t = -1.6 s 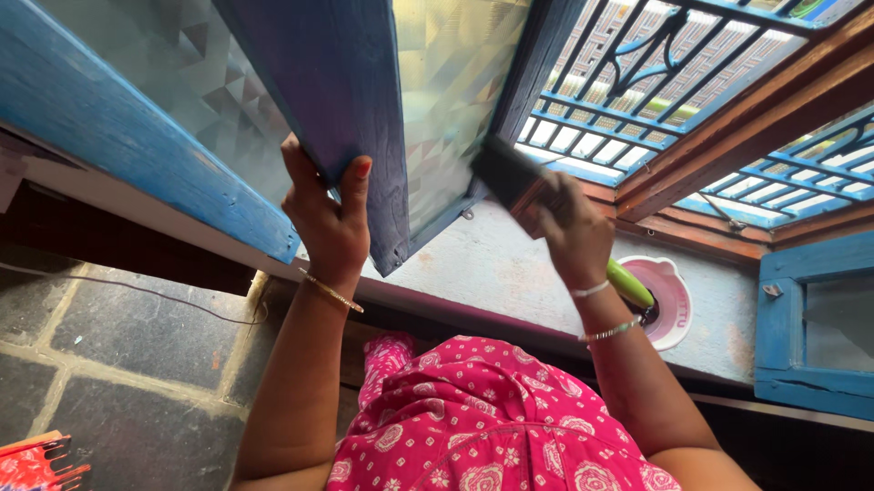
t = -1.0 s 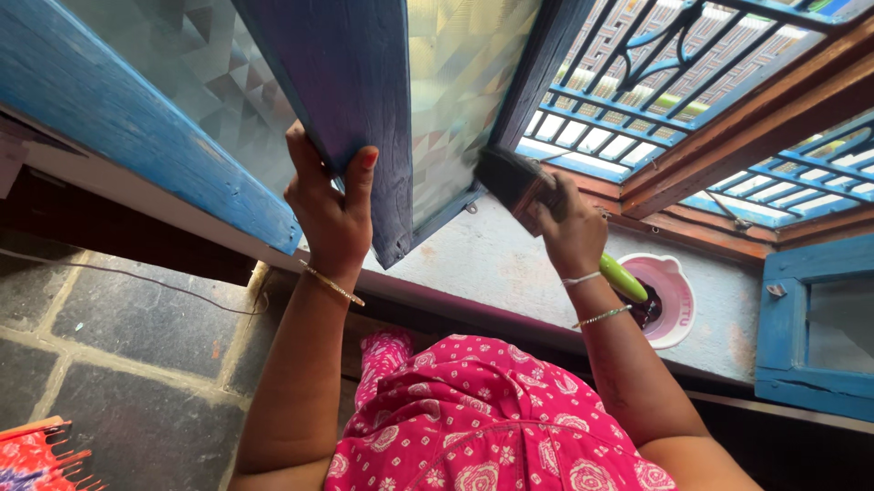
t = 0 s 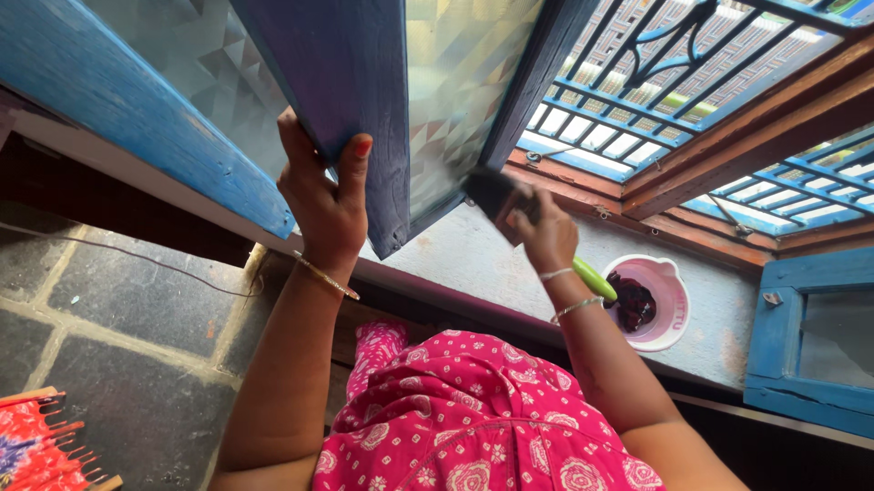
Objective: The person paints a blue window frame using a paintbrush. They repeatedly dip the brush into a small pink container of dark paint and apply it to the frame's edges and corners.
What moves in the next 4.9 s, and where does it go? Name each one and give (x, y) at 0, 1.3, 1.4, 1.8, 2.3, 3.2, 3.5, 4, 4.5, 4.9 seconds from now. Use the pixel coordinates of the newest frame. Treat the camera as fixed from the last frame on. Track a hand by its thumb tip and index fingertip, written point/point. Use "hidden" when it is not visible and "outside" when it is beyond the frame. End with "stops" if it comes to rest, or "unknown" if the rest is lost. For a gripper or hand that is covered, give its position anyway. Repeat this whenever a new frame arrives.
paintbrush with green handle: (526, 220) (532, 231) (510, 246) (507, 244) (530, 224) (650, 182) (685, 118) hidden hidden hidden
blue window shutter with patterned glass: (430, 95) (422, 93) (422, 86) (432, 85) outside outside outside outside outside outside
left hand: (365, 141)/(323, 119) (371, 145)/(324, 113) (372, 144)/(323, 116) (370, 143)/(322, 113) (364, 139)/(314, 116) (614, 168)/(616, 151) (656, 82)/(654, 62) outside outside outside
right hand: (514, 211)/(528, 188) (522, 226)/(535, 204) (502, 240)/(508, 219) (502, 234)/(515, 214) (536, 221)/(542, 201) (687, 193)/(686, 146) (698, 216)/(701, 165) outside unknown

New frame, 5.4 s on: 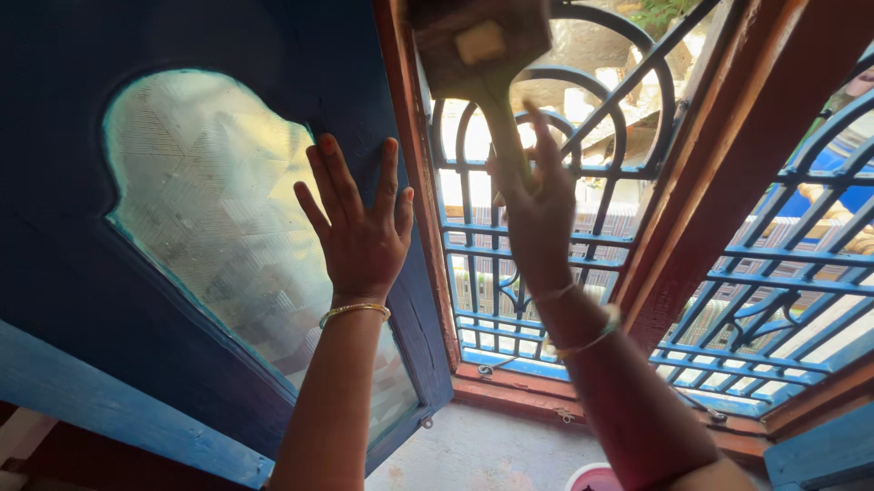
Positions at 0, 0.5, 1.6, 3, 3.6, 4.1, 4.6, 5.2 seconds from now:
paintbrush with green handle: (485, 57) (465, 98) (523, 54) (518, 219) (476, 388) (488, 374) (542, 172) (765, 72)
blue window shutter with patterned glass: (239, 232) (247, 229) (237, 221) (255, 288) (260, 291) (264, 294) (249, 206) (256, 198)
left hand: (410, 186)/(389, 142) (414, 186)/(397, 142) (415, 187)/(399, 142) (410, 220)/(405, 189) unknown
right hand: (497, 159)/(520, 103) (460, 188)/(493, 133) (527, 149)/(555, 93) (548, 278)/(560, 243) (510, 429)/(501, 408) (509, 405)/(507, 377) (606, 232)/(599, 196) (756, 165)/(779, 97)

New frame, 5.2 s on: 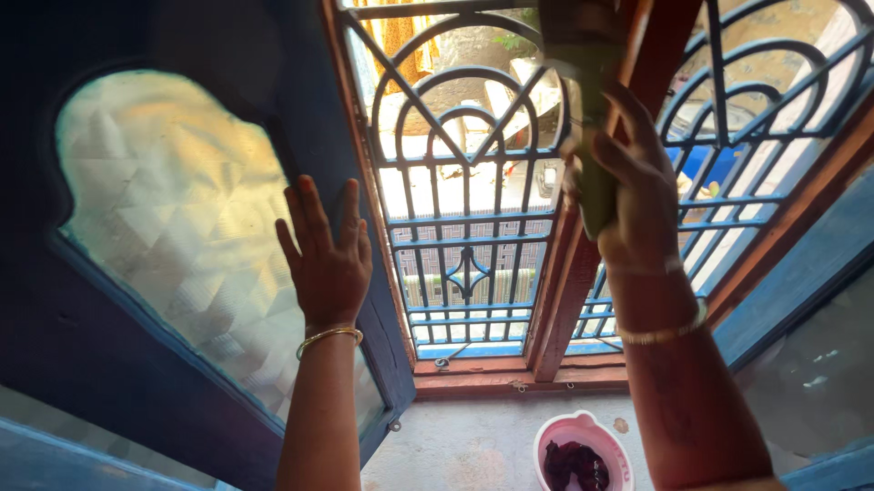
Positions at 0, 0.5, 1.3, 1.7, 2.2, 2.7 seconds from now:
paintbrush with green handle: (584, 68) (377, 86) (374, 25) (613, 46) (568, 211) (512, 58)
blue window shutter with patterned glass: (198, 239) (210, 204) (222, 198) (207, 200) (204, 183) (205, 187)
left hand: (358, 221)/(349, 180) (363, 220)/(361, 175) (360, 219)/(368, 183) (358, 215)/(367, 188) (362, 219)/(371, 192) (363, 221)/(372, 194)
right hand: (592, 134)/(600, 83) (417, 148)/(398, 162) (420, 96)/(393, 92) (606, 111)/(554, 85) (568, 270)/(537, 250) (544, 144)/(508, 151)

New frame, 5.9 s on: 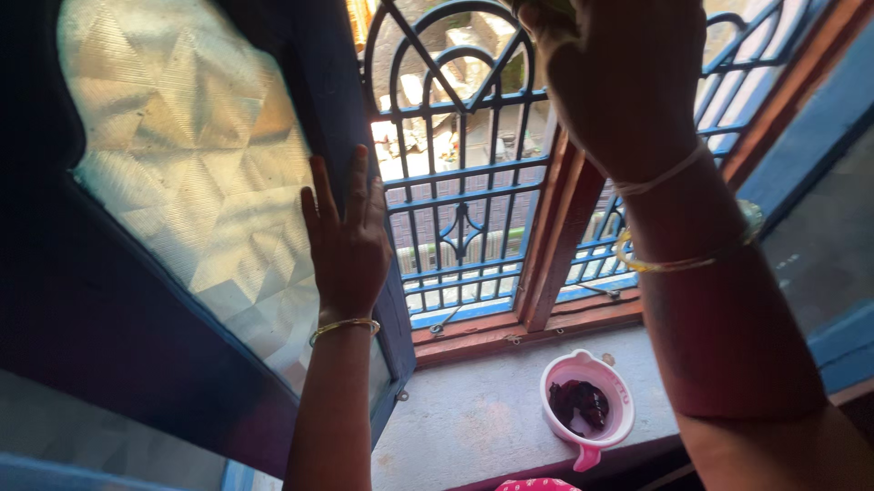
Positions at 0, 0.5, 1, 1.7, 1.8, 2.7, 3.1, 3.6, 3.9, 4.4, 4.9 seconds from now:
paintbrush with green handle: (546, 14) (402, 169) (421, 355) (408, 157) (413, 116) (363, 120) (560, 109) (364, 212) (475, 153) (562, 183) (508, 252)
blue window shutter with patterned glass: (205, 177) (186, 258) (187, 324) (123, 301) (123, 286) (129, 213) (116, 215) (143, 239) (157, 245) (196, 255) (257, 214)
left hand: (372, 204)/(376, 178) (345, 234)/(355, 207) (302, 262)/(319, 220) (302, 268)/(315, 225) (310, 260)/(321, 217) (344, 237)/(349, 203) (330, 229)/(341, 197) (335, 234)/(339, 196) (338, 238)/(343, 201) (339, 241)/(352, 206) (508, 322)/(490, 275)
right hand: (555, 6)/(554, 3) (462, 206)/(437, 180) (461, 375)/(448, 358) (457, 221)/(445, 169) (450, 191)/(439, 128) (389, 210)/(396, 150) (540, 167)/(568, 125) (394, 291)/(400, 235) (507, 232)/(511, 181) (559, 225)/(564, 201) (511, 328)/(525, 278)

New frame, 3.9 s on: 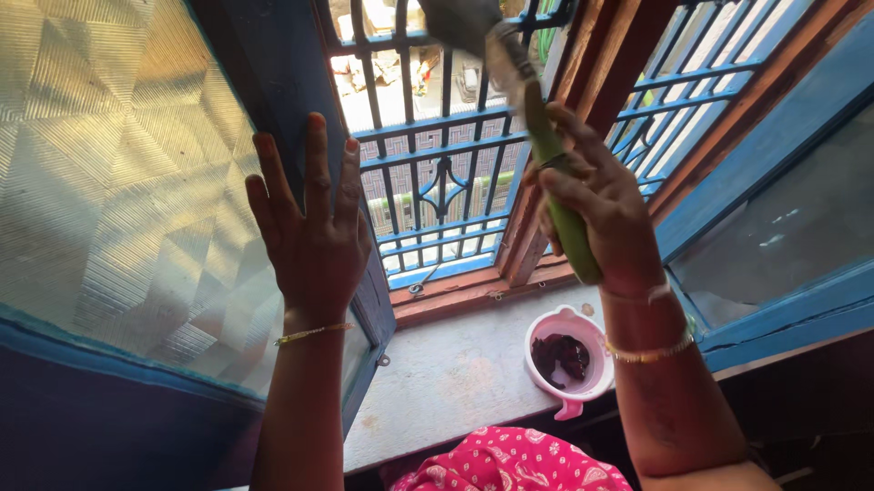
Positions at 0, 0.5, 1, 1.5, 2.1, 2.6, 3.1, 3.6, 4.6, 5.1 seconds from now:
paintbrush with green handle: (519, 75) (613, 115) (538, 197) (504, 221) (484, 252) (451, 216) (399, 100) (395, 139) (416, 161) (501, 66)
blue window shutter with patterned glass: (137, 205) (197, 218) (289, 156) (289, 156) (289, 156) (289, 156) (289, 156) (289, 156) (101, 259) (116, 263)
left hand: (346, 183)/(352, 138) (348, 187)/(364, 144) (540, 275)/(518, 223) (518, 262)/(518, 252) (500, 289)/(500, 275) (492, 283)/(482, 258) (444, 183)/(453, 152) (434, 240)/(404, 196) (352, 234)/(365, 190) (358, 226)/(372, 195)
right hand: (555, 175)/(558, 113) (608, 166)/(610, 137) (540, 280)/(556, 226) (521, 297)/(534, 233) (502, 327)/(492, 301) (493, 302)/(486, 265) (462, 214)/(456, 154) (473, 251)/(451, 181) (505, 239)/(484, 191) (528, 147)/(535, 77)

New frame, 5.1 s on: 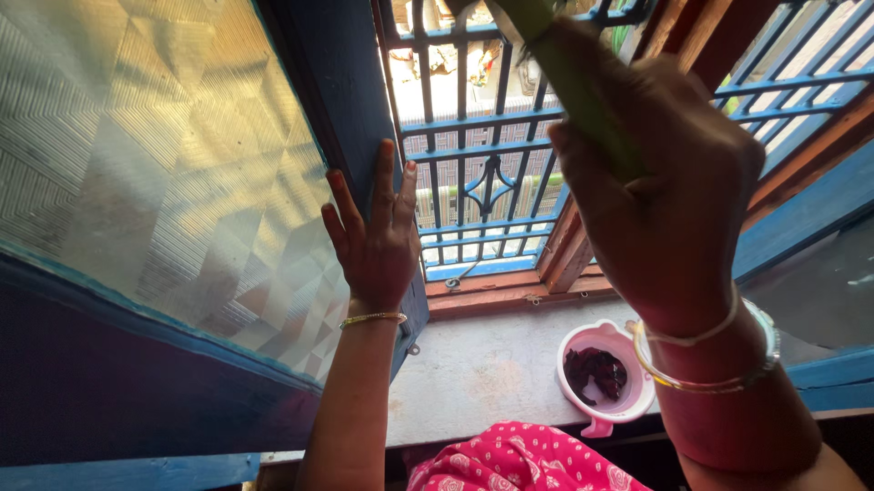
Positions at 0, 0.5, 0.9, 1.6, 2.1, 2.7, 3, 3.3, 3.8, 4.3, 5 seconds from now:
paintbrush with green handle: (539, 34) (440, 183) (438, 291) (460, 262) (553, 86) (487, 194) (479, 276) (487, 291) (507, 289) (588, 170) (569, 195)
blue window shutter with patterned glass: (178, 184) (213, 200) (228, 253) (210, 249) (176, 215) (197, 246) (204, 258) (214, 255) (213, 243) (227, 232) (264, 253)
left hand: (396, 193)/(412, 164) (394, 226)/(415, 196) (379, 308)/(398, 279) (367, 311)/(383, 284) (376, 313)/(388, 289) (378, 315)/(390, 291) (380, 315)/(392, 291) (378, 313)/(393, 290) (380, 312)/(395, 288) (393, 317)/(410, 293) (424, 351)/(440, 324)
right hand: (559, 121)/(569, 46) (483, 267)/(477, 223) (472, 350)/(462, 312) (491, 285)/(484, 268) (608, 165)/(588, 121) (500, 270)/(498, 270) (497, 333)/(501, 335) (507, 351)/(516, 353) (531, 322)/(528, 330) (649, 250)/(631, 267) (579, 268)/(560, 274)

